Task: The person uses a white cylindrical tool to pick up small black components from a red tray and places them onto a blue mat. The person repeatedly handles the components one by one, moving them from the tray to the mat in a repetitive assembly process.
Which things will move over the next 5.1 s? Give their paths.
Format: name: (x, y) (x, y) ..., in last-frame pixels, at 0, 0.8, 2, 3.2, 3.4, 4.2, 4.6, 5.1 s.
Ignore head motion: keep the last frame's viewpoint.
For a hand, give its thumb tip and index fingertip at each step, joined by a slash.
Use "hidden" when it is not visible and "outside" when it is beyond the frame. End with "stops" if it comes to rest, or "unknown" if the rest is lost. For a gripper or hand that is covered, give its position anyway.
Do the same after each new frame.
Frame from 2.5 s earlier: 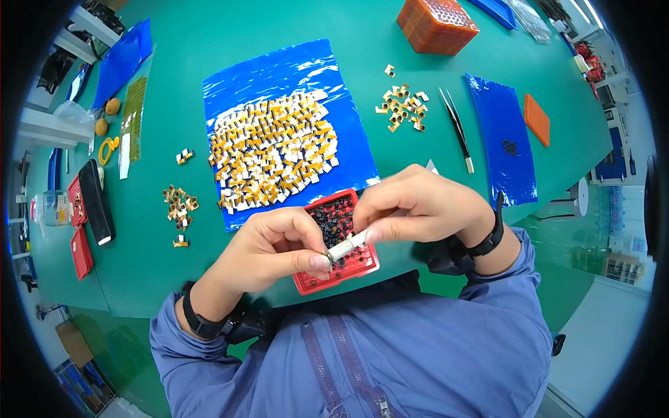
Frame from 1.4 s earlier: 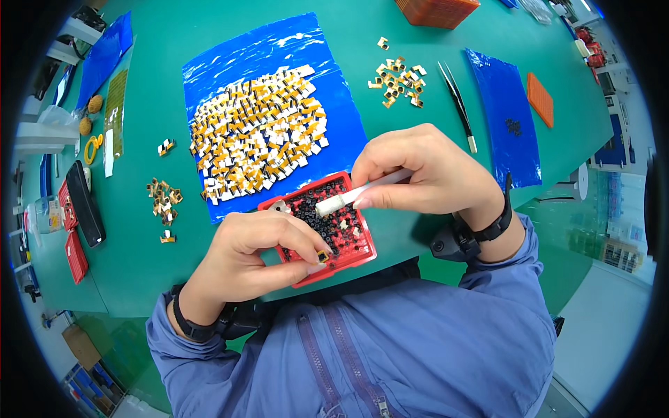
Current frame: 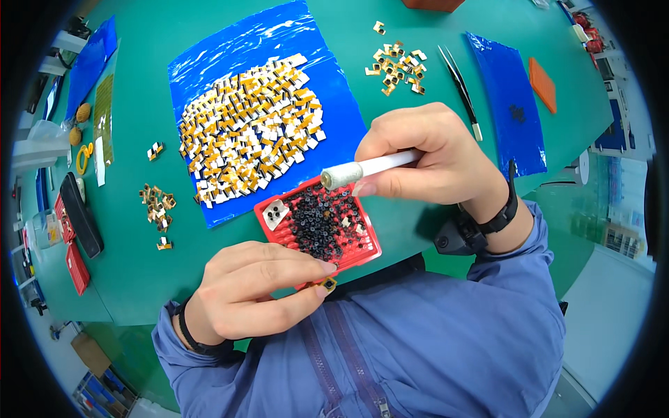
white cylindrical pen tool: (373, 165) (376, 235) (406, 50) (376, 187) (344, 236) (350, 213) (345, 221) (348, 224)
small camera module with gold flex tab: (328, 284) (344, 245) hidden hidden hidden hidden hidden hidden
small camera module with gold flex tab: hidden hidden hidden hidden (294, 203) (298, 242) (304, 243) (309, 248)
left hand: (319, 295)/(317, 292) (334, 255)/(335, 246) (147, 183)/(141, 182) (209, 183)/(219, 186) (280, 203)/(293, 199) (291, 243)/(282, 233) (296, 245)/(290, 236) (300, 250)/(296, 241)
right hand: (357, 191)/(363, 175) (372, 261)/(354, 238) (410, 63)/(413, 58) (375, 204)/(380, 189) (355, 243)/(348, 232) (347, 222)/(349, 212) (352, 228)/(355, 213) (359, 222)/(357, 215)

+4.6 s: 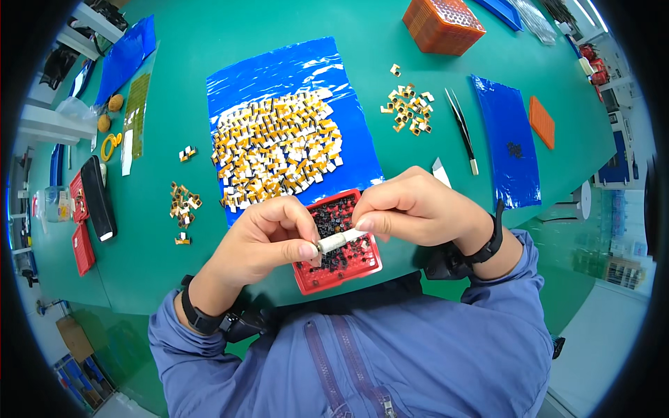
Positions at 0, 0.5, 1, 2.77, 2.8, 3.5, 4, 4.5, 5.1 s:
white cylindrical pen tool: (354, 234) (357, 237) (357, 239) (367, 212) (367, 213) (373, 203) (375, 201) (375, 202) (363, 210)
small camera module with gold flex tab: (318, 249) (322, 254) (323, 255) (324, 277) (324, 277) (241, 212) hidden hidden hidden
left hand: (311, 249)/(306, 242) (314, 254)/(311, 247) (318, 258)/(314, 249) (312, 280)/(313, 279) (311, 279)/(312, 279) (235, 216)/(231, 208) (173, 184)/(167, 169) (169, 177)/(165, 175) (290, 234)/(281, 220)
right hand: (360, 239)/(364, 228) (366, 235)/(365, 230) (366, 246)/(371, 236) (369, 228)/(369, 212) (368, 228)/(369, 212) (370, 217)/(373, 203) (374, 213)/(377, 200) (372, 214)/(376, 203) (363, 226)/(363, 214)

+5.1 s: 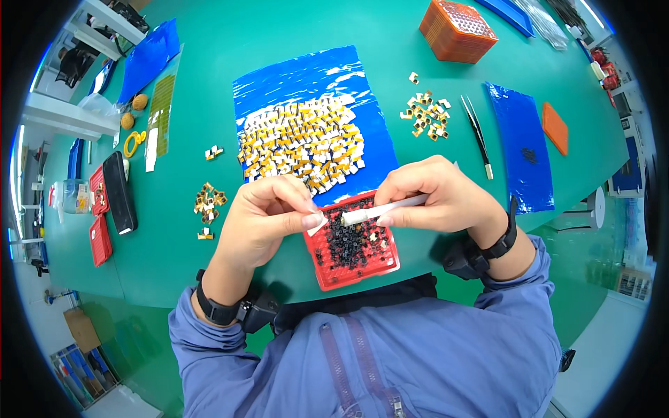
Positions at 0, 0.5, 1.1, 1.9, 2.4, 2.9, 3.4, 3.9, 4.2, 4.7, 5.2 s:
white cylindrical pen tool: (384, 209) (384, 208) (375, 220) (373, 229) (380, 227) (383, 227) (384, 230) (394, 209) (394, 204) stops
small camera module with gold flex tab: (318, 224) (330, 219) (331, 232) (340, 244) (339, 245) (338, 245) (342, 249) (343, 260) (348, 258) (347, 263) (346, 265)
left hand: (314, 230)/(306, 216) (322, 229)/(336, 205) (319, 227)/(322, 221) (332, 239)/(327, 233) (331, 240)/(329, 235) (331, 240)/(327, 236) (336, 246)/(331, 240) (339, 262)/(333, 254) (338, 265)/(342, 260) (339, 271)/(338, 268) (334, 269)/(339, 268)
right hand: (383, 224)/(383, 213) (382, 222)/(385, 212) (380, 222)/(377, 220) (381, 240)/(375, 229) (384, 240)/(389, 228) (386, 236)/(388, 226) (386, 237)/(384, 228) (393, 224)/(399, 208) (393, 218)/(398, 202) stops

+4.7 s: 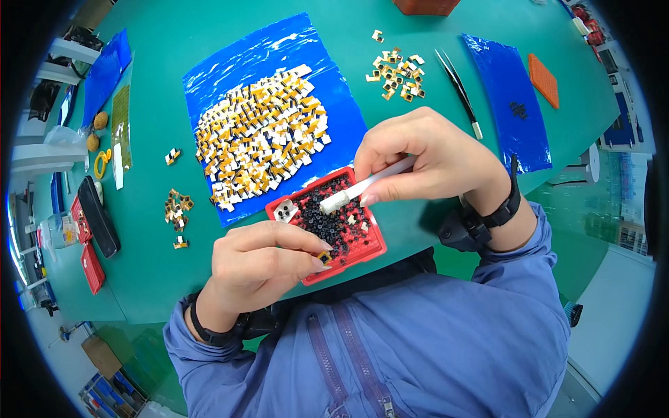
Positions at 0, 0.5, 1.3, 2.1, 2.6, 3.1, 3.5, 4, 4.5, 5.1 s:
white cylindrical pen tool: (367, 184) (366, 182) (377, 188) (377, 183) (370, 178) (371, 179) (372, 176) (376, 152) (377, 159) (381, 217)
small camera module with gold flex tab: (324, 257) (323, 259) (240, 199) hidden hidden hidden hidden hidden hidden hidden
left hand: (317, 266)/(313, 265) (311, 264)/(314, 264) (232, 208)/(226, 200) (171, 175)/(164, 176) (175, 172)/(161, 172) (184, 172)/(163, 169) (154, 162)/(153, 154) (316, 227)/(318, 219) (321, 235)/(330, 224) (207, 194)/(198, 179)
right hand: (368, 199)/(374, 181) (366, 199)/(373, 179) (374, 210)/(388, 186) (372, 206)/(373, 178) (368, 202)/(366, 174) (369, 200)/(371, 177) (369, 199)/(369, 173) (369, 173)/(370, 154) (369, 181)/(372, 158) (382, 236)/(382, 223)

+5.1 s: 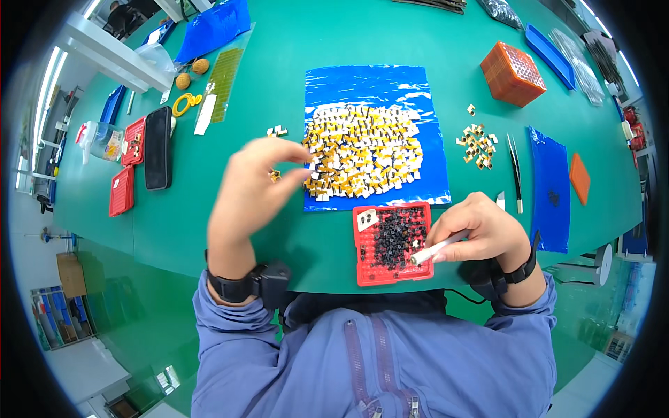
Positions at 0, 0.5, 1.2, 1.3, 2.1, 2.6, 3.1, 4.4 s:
white cylindrical pen tool: (440, 246) (439, 245) (420, 230) (420, 229) (413, 235) (416, 236) (416, 236) (420, 233)
small camera module with gold flex tab: hidden (263, 165) (378, 217) (379, 218) (385, 233) (387, 235) stops
left hand: (302, 177)/(302, 161) (261, 167)/(258, 157) (371, 227)/(374, 214) (371, 227)/(377, 216) (383, 229)/(377, 219) (381, 232)/(376, 223) (382, 237)/(377, 228) (380, 235)/(376, 229)
right hand: (437, 260)/(439, 251) (436, 258)/(437, 247) (426, 232)/(425, 232) (426, 231)/(425, 232) (424, 238)/(421, 238) (426, 236)/(424, 238) (424, 240)/(425, 239) (424, 235)/(423, 232)

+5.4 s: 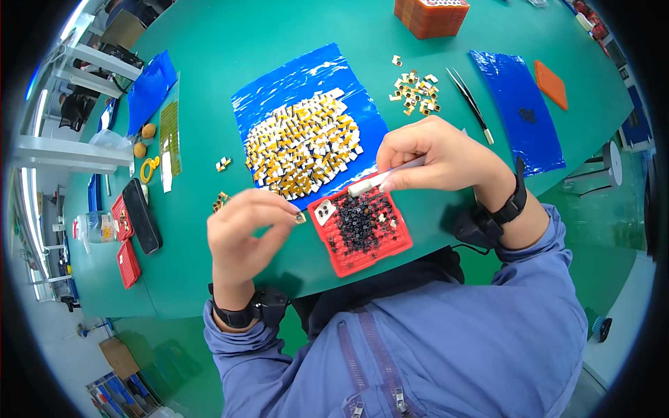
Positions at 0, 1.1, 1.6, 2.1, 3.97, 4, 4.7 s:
white cylindrical pen tool: (386, 176) (391, 172) (393, 168) (394, 167) (368, 207) (373, 201) (375, 205)
small camera module with gold flex tab: (300, 217) (289, 205) hidden hidden hidden hidden hidden
small camera module with gold flex tab: hidden hidden hidden (227, 197) (337, 217) stops
left hand: (290, 218)/(284, 215) (284, 211)/(277, 205) (255, 191)/(248, 178) (221, 196)/(216, 198) (327, 215)/(327, 211) (327, 216)/(327, 211) (330, 220)/(328, 217)
right hand: (388, 188)/(392, 175) (390, 184)/(397, 170) (391, 179)/(396, 165) (393, 177)/(395, 164) (380, 214)/(379, 206) (379, 213)/(380, 205) (382, 208)/(381, 204)

